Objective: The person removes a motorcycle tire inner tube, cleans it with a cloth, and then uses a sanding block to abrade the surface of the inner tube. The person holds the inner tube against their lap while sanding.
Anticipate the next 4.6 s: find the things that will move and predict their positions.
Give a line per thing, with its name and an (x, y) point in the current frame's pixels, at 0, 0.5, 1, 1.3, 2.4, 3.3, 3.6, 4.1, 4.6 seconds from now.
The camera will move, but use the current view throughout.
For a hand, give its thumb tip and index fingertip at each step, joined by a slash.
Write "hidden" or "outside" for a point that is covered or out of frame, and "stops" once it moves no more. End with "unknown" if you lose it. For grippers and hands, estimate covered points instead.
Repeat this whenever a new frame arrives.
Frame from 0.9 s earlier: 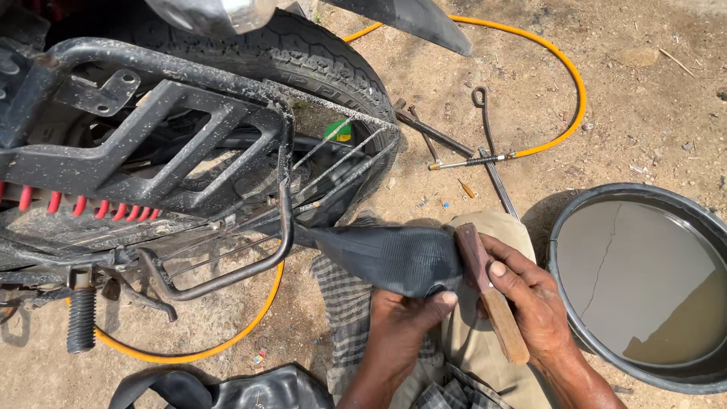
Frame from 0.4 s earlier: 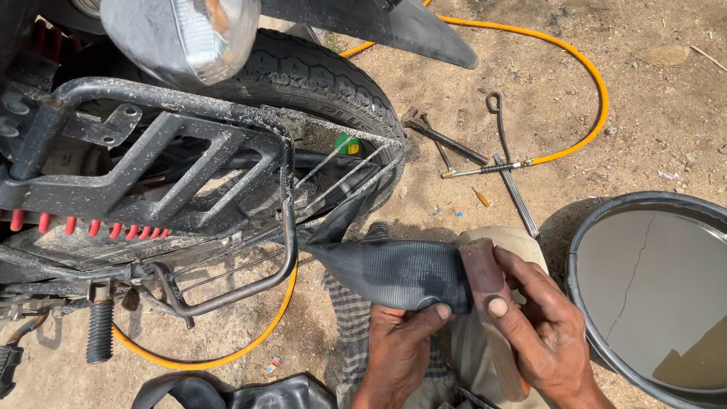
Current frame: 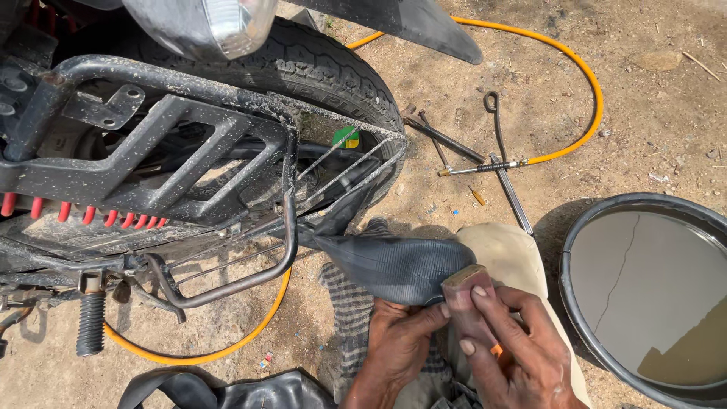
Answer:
wooden sanding block with reddish sandpaper: (474, 316) (467, 281) (467, 235) (463, 280) (481, 271) (474, 304) (468, 239) (480, 253) (485, 287)
black rubber inner tube: (403, 269) (396, 264) (405, 270) (395, 263) (400, 261) (397, 263) (402, 267) (402, 265) (361, 275)
left hand: (450, 306)/(444, 274) (448, 302)/(447, 278) (448, 307)/(449, 282) (449, 301)/(450, 281) (443, 299)/(443, 284) (440, 305)/(439, 287) (440, 308)/(439, 284) (428, 311)/(427, 295) (396, 312)/(390, 282)
right hand: (469, 314)/(483, 266) (460, 286)/(461, 261) (468, 252)/(475, 219) (456, 287)/(452, 267) (464, 274)/(477, 236) (470, 283)/(480, 246) (468, 254)/(479, 219) (480, 253)/(488, 219) (500, 273)/(496, 244)

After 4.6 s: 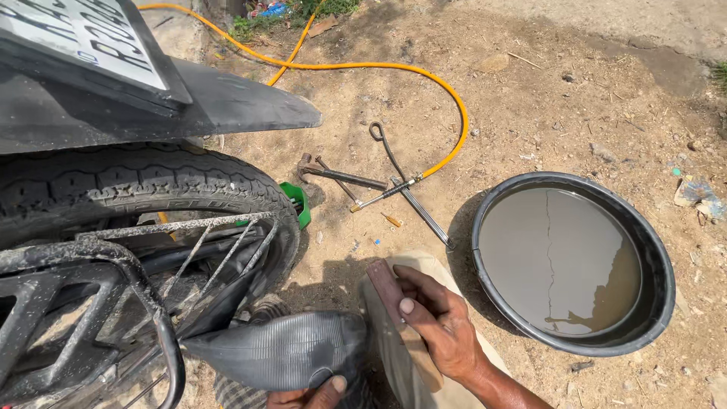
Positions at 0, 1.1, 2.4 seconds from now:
wooden sanding block with reddish sandpaper: (402, 322) (405, 329) (388, 282)
black rubber inner tube: (290, 350) (327, 333) (334, 325)
left hand: (336, 376)/(323, 344) (388, 368)/(374, 334) (385, 355)/(377, 332)
right hand: (408, 305)/(401, 274) (407, 331)/(405, 283) (385, 301)/(383, 261)

